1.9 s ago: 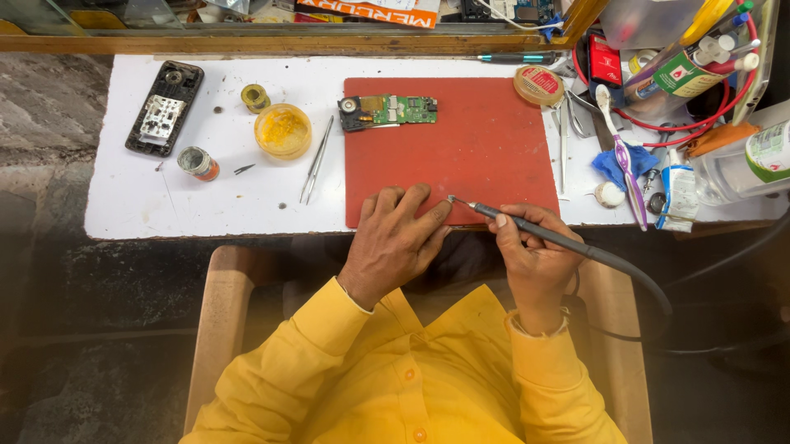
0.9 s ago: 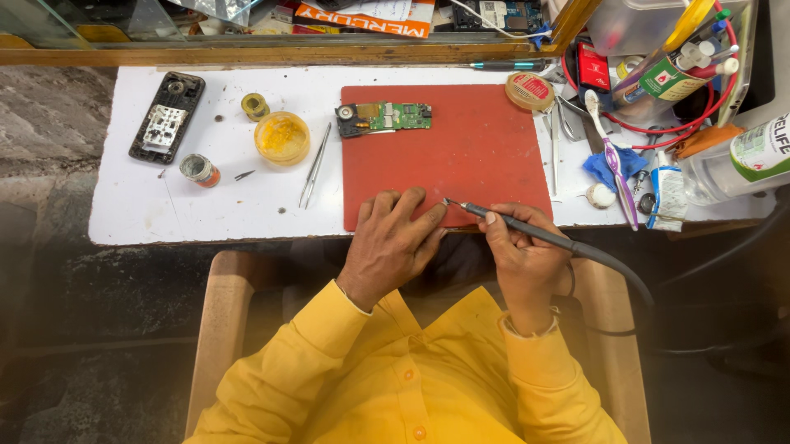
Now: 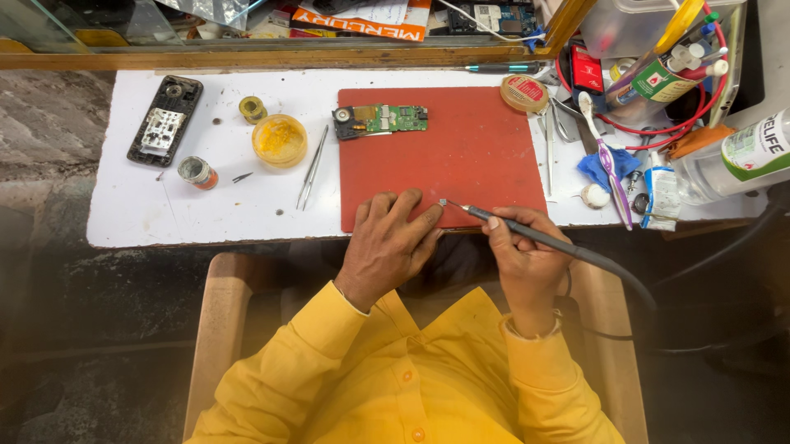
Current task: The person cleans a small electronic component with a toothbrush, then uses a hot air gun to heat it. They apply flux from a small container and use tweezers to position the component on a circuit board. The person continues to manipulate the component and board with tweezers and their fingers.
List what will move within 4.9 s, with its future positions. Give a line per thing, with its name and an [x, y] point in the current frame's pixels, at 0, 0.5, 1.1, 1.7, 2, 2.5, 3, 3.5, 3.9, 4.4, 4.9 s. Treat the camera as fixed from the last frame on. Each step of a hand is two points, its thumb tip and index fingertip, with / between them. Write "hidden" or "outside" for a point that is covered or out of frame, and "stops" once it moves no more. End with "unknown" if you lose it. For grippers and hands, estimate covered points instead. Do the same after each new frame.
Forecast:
soldering iron: [525, 231] [524, 231] [534, 226] [518, 122] [510, 129] stops
green phone circuit board: [380, 120] [380, 120] [380, 120] [380, 120] [380, 120] [380, 120] [380, 120] [388, 129] [405, 167] stops
tiny silver component: [442, 202] [441, 202] [442, 203] [442, 202] [443, 202] [441, 204] [434, 201] [452, 198] [465, 196] [480, 193] [480, 193]
left hand: [438, 232]/[437, 208] [437, 234]/[436, 209] [437, 233]/[436, 208] [435, 232]/[437, 207] [436, 232]/[437, 209] [436, 234]/[435, 212] [388, 167]/[381, 146] [389, 145]/[384, 120] [406, 184]/[402, 152] [304, 170]/[248, 124] [309, 162]/[246, 119]
right hand: [496, 220]/[500, 211] [490, 219]/[496, 210] [510, 216]/[513, 209] [545, 130]/[517, 120] [539, 137]/[498, 137] [467, 209]/[467, 197] [435, 203]/[441, 198] [469, 193]/[474, 186] [478, 192]/[481, 183] [502, 196]/[501, 181] [537, 253]/[536, 241]

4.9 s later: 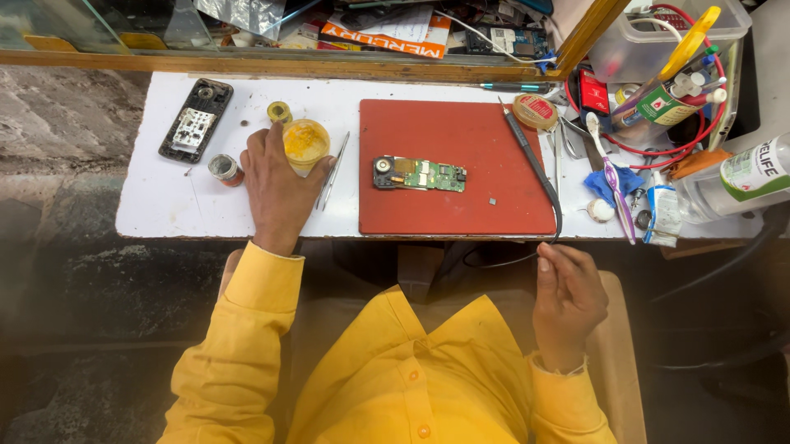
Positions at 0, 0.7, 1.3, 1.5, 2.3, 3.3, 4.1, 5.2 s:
small solder paste jar with orange label: [226, 170] [226, 170] [203, 172] [203, 172] [223, 171] [348, 247] [353, 261] [364, 240]
small thin metal blade: [266, 176] [266, 176] hidden hidden hidden [382, 238] hidden [393, 237]
left hand: [332, 165]/[277, 122] [225, 176]/[171, 154] [229, 170]/[193, 155] [230, 171]/[191, 152] [244, 174]/[209, 156] [337, 237]/[367, 226] [352, 239]/[352, 240] [363, 251]/[376, 220]
right hand: [545, 258]/[545, 245] [495, 273]/[495, 262] [258, 209]/[253, 186] [252, 224]/[261, 204] [278, 244]/[269, 236] [391, 251]/[390, 244] [372, 269]/[395, 284] [405, 243]/[403, 233]

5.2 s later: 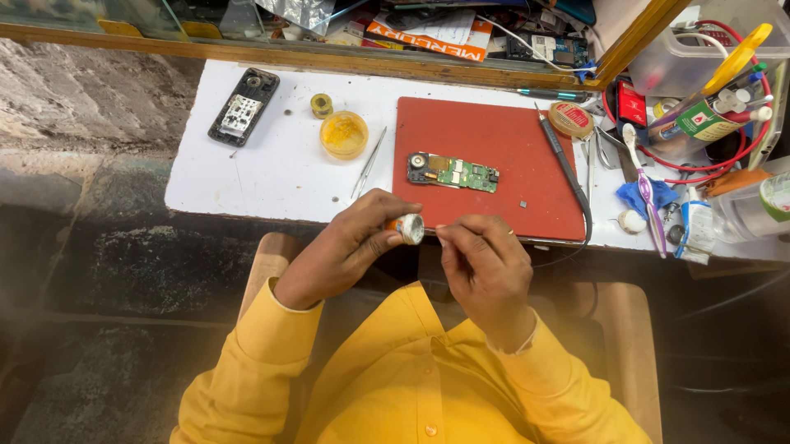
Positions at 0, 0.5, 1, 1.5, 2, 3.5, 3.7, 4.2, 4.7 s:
small solder paste jar with orange label: [406, 228] [410, 237] [406, 222] [287, 161] [284, 164] [283, 155] stops
small thin metal blade: [431, 229] [433, 227] [447, 241] [488, 203] [491, 188] stops
left hand: [404, 239]/[418, 210] [405, 251]/[423, 220] [401, 240]/[415, 212] [296, 172]/[275, 141] [296, 175]/[285, 152] [461, 212]/[458, 180] stops
right hand: [446, 234]/[446, 224] [445, 249]/[434, 229] [463, 252]/[457, 247] [498, 211]/[499, 207] [494, 194]/[498, 193] [492, 191]/[493, 190] stops

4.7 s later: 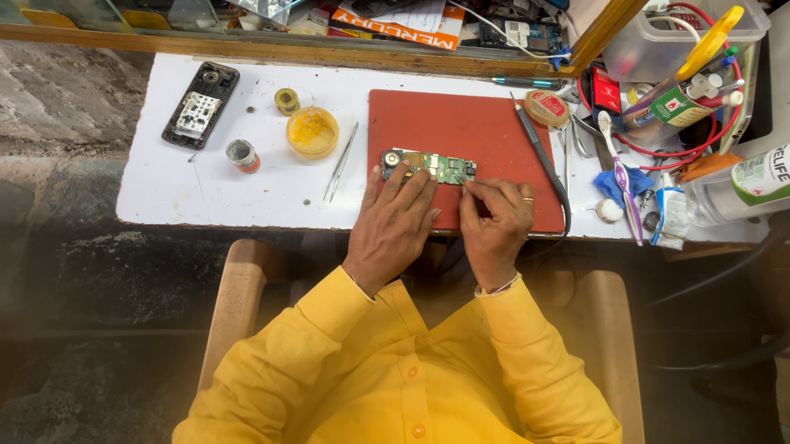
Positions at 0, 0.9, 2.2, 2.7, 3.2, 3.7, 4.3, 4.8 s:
left hand: [437, 211]/[432, 178] [442, 186]/[436, 168] stops

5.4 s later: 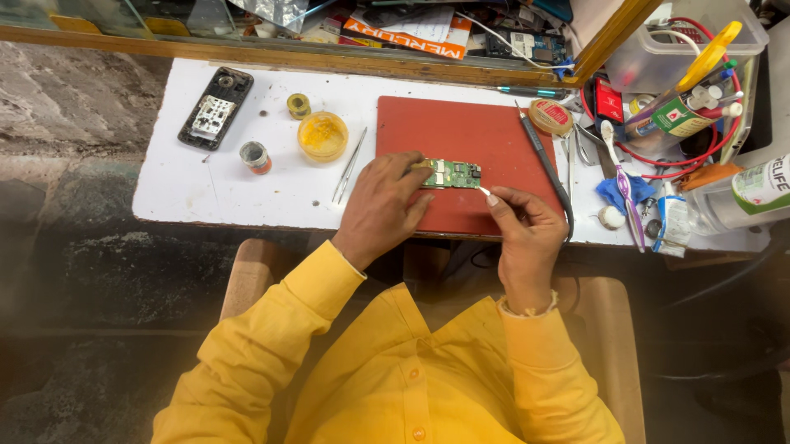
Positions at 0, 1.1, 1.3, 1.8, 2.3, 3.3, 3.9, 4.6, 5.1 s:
small solder paste jar with orange label: [255, 158] [345, 192] [373, 214] [388, 225] [367, 209] [388, 225] [391, 222] [401, 226] [392, 224]
small thin metal blade: [484, 190] [421, 222] [396, 218] [415, 216] [429, 214] hidden [415, 232] [418, 232] [452, 222]
left hand: [428, 197]/[427, 175] [344, 209]/[334, 177] [367, 228]/[368, 195] [379, 239]/[389, 208] [366, 221]/[358, 193] [381, 236]/[384, 213] [383, 233]/[387, 214] [397, 241]/[398, 210] [395, 242]/[391, 209]
right hand: [491, 200]/[496, 190] [431, 227]/[433, 217] [410, 222]/[409, 216] [407, 235]/[406, 221] [448, 217]/[446, 210] [411, 238]/[412, 230] [428, 232]/[426, 225] [433, 238]/[429, 227] [464, 228]/[466, 219]

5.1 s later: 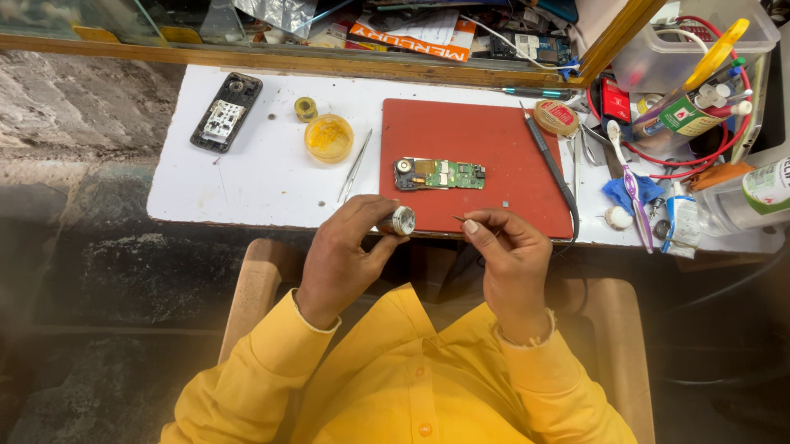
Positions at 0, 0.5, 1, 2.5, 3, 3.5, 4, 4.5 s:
small solder paste jar with orange label: [399, 221] [410, 228] [410, 229] [252, 152] stops
small thin metal blade: [459, 220] [433, 233] [429, 235] [479, 186] stops
left hand: [402, 239]/[398, 206] [401, 241]/[407, 213] [402, 240]/[409, 214] [267, 164]/[231, 141] [439, 207]/[442, 183] [447, 204]/[449, 178] stops
right hand: [470, 225]/[473, 216] [443, 246]/[443, 236] [440, 246]/[435, 234] [483, 191]/[486, 188] stops

